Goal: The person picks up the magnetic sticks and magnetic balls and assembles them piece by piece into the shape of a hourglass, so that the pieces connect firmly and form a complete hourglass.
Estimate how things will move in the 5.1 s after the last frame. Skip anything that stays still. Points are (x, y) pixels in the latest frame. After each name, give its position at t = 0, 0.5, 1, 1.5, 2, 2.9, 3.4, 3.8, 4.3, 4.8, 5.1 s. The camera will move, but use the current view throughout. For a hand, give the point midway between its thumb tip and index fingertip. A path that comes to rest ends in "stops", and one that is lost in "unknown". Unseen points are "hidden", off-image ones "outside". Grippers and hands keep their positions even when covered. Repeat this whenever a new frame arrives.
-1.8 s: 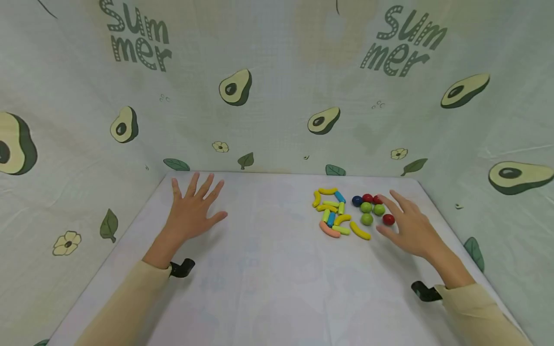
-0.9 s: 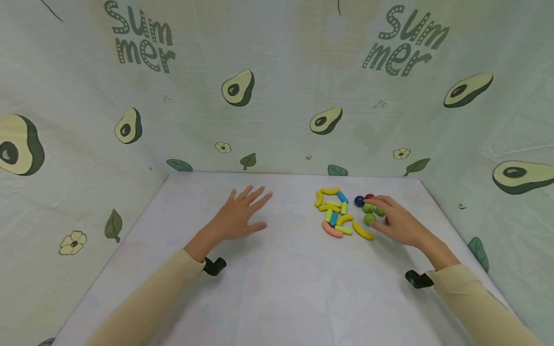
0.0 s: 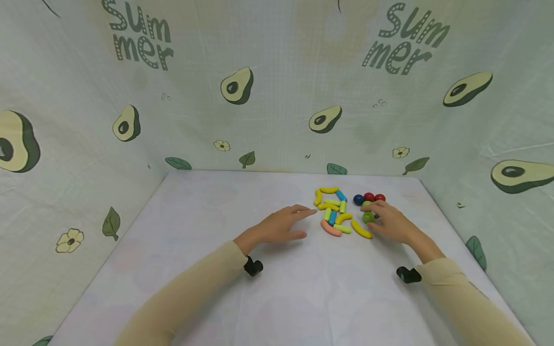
pink curved magnetic stick: (331, 230) (331, 230) (332, 231) (326, 232) (318, 232) (311, 230) (309, 227) (294, 220) (267, 218) (260, 221) (259, 221)
left hand: (314, 226) (328, 233) (332, 238) (327, 235) (325, 239) (321, 235) (316, 230) (300, 224) (270, 221) (262, 222) (262, 222)

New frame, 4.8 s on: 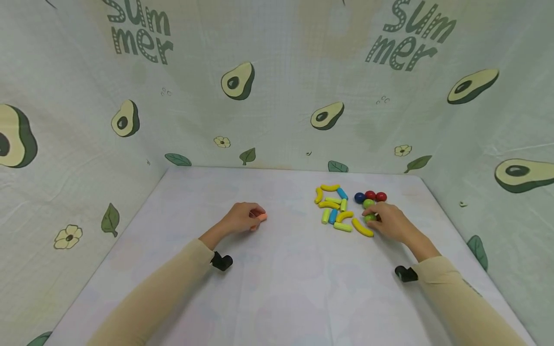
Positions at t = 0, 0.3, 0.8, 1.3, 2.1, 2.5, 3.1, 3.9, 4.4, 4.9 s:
pink curved magnetic stick: (261, 218) (260, 219) (259, 219) (260, 219) (259, 219) (259, 219) (258, 219) (262, 229) stops
green magnetic ball: (370, 217) (369, 217) (355, 213) (322, 210) (290, 216) (283, 216) (271, 215) stops
right hand: (368, 223) (369, 223) (355, 216) (322, 212) (290, 216) (281, 217) (271, 216) (271, 215) (272, 217) (295, 216)

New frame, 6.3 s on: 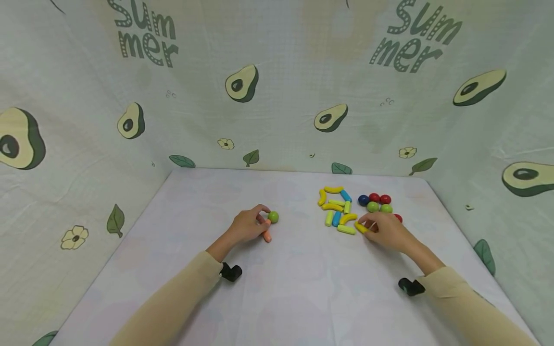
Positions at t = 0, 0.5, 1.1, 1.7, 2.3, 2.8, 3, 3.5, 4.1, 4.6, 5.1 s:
pink curved magnetic stick: (266, 233) (266, 233) (266, 233) (266, 232) (266, 233) (265, 233) (265, 233) (268, 237) (266, 242) stops
green magnetic ball: (274, 217) (273, 217) (273, 217) (272, 217) (272, 217) (273, 217) (272, 217) (270, 220) (264, 228) stops
yellow curved magnetic stick: (364, 230) (366, 226) (355, 218) (310, 211) (290, 213) (287, 214) (287, 214) (284, 215) (275, 216) stops
right hand: (365, 232) (366, 228) (355, 221) (311, 213) (290, 213) (287, 214) (288, 216) (286, 217) (281, 218) (279, 219) (298, 214)

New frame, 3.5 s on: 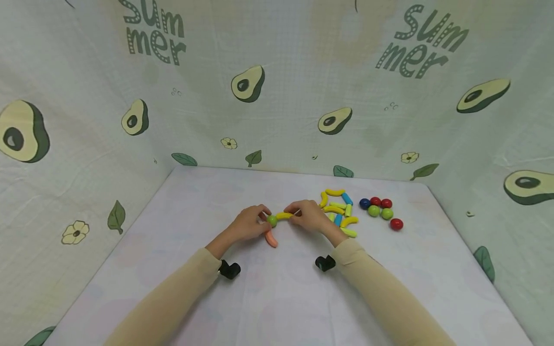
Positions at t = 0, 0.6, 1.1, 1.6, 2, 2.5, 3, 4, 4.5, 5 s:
green magnetic ball: (272, 221) (266, 229) stops
yellow curved magnetic stick: (287, 216) (278, 217) stops
red magnetic ball: (396, 224) (396, 224) (396, 224) (396, 224) (396, 224) (396, 224) (396, 224) (373, 218) (335, 213) (309, 215)
right hand: (288, 218) (283, 219) (281, 220) (300, 216) (350, 214) (390, 218) (398, 224) (374, 221) (335, 215) (308, 218)

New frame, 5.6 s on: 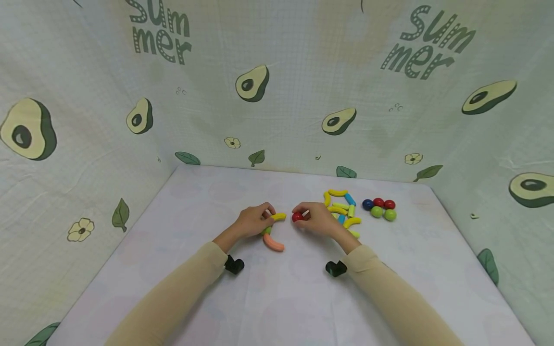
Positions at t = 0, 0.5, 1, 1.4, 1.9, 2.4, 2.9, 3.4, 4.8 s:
pink curved magnetic stick: (272, 244) (272, 244) (273, 245) (275, 246) (282, 247) (292, 247) stops
green magnetic ball: (267, 230) (268, 230) (267, 231) (268, 231) (269, 235) (275, 240) stops
red magnetic ball: (297, 217) (292, 218) (291, 218) (290, 217) (287, 216) stops
right hand: (296, 220) (290, 221) (288, 221) (288, 220) (286, 218) (285, 218) (290, 218) (333, 218) (358, 225)

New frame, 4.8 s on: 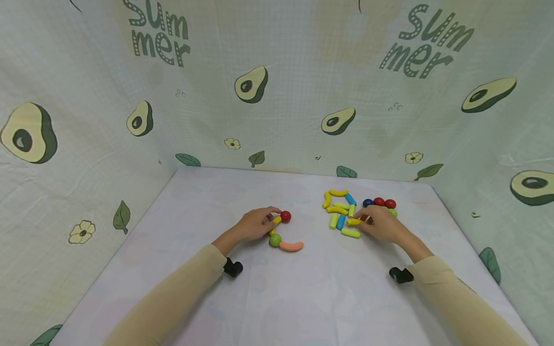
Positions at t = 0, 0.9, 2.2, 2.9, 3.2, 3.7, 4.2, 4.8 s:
green magnetic ball: (275, 240) (274, 241) (275, 241) (274, 245) (273, 247) (274, 250) stops
yellow curved magnetic stick: (274, 224) (274, 224) (274, 225) (269, 232) (266, 234) (266, 237) stops
red magnetic ball: (286, 216) (286, 217) (285, 217) (279, 218) (274, 216) (273, 217) hidden hidden
yellow curved magnetic stick: (356, 221) (316, 213) (299, 214) (293, 215) (290, 215) stops
right hand: (358, 225) (317, 216) (301, 215) (295, 217) (294, 218) (292, 219) (293, 219) (335, 214)

